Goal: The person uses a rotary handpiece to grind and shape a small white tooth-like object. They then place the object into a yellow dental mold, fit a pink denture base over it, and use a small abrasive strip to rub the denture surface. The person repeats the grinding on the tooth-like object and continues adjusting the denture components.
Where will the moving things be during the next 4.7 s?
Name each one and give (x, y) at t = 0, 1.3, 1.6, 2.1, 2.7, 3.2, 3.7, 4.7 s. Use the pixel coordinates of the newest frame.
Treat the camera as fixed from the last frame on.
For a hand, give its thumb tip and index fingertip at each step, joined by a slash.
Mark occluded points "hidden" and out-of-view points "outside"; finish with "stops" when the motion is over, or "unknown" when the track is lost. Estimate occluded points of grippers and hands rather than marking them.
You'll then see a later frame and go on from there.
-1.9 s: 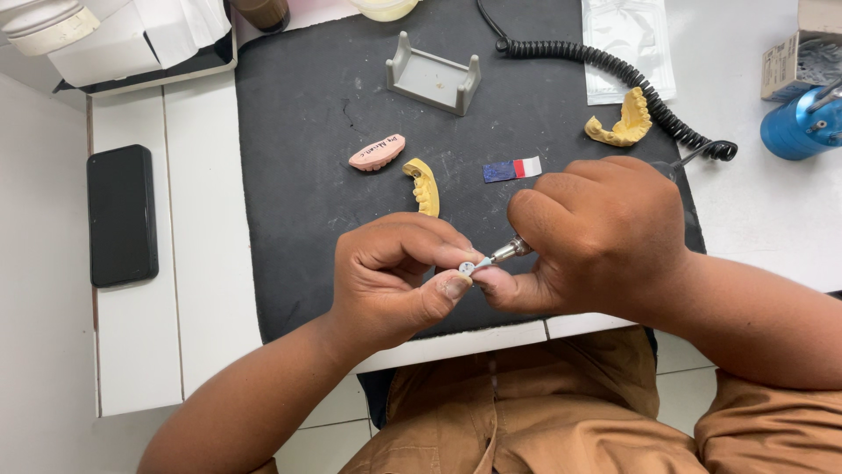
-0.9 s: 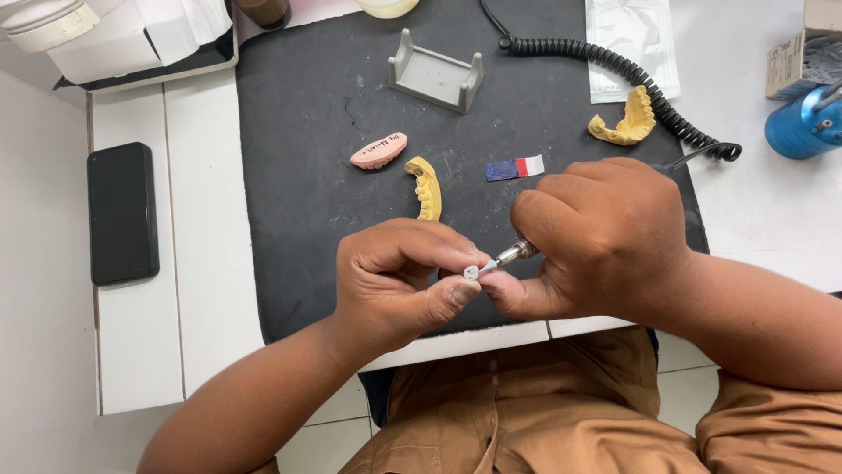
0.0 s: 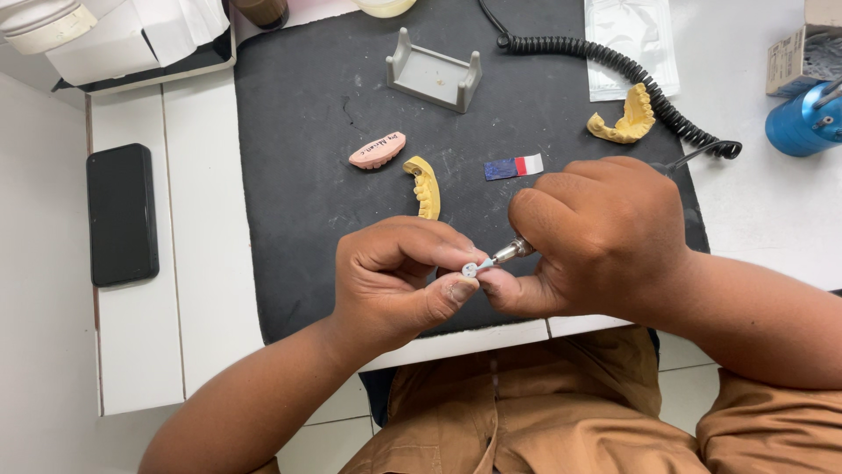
small white tooth crown: (470, 270) (470, 279) (470, 278) (469, 252) stops
rotary handpiece with coiled cord: (526, 245) (525, 253) (525, 252) (554, 267) (551, 278) (553, 283) (550, 283) (534, 229)
left hand: (466, 286)/(464, 267) (467, 299)/(461, 274) (466, 295)/(461, 273) (461, 266)/(469, 250) (476, 271)/(482, 248) (465, 252)/(479, 252) (464, 256)/(474, 248) (459, 258)/(465, 258)
right hand: (467, 270)/(556, 244) (471, 274)/(551, 248) (471, 272)/(550, 246) (483, 266)/(494, 229) (484, 258)/(489, 239) (484, 263)/(490, 240) (483, 262)/(492, 243) (468, 251)/(560, 231)

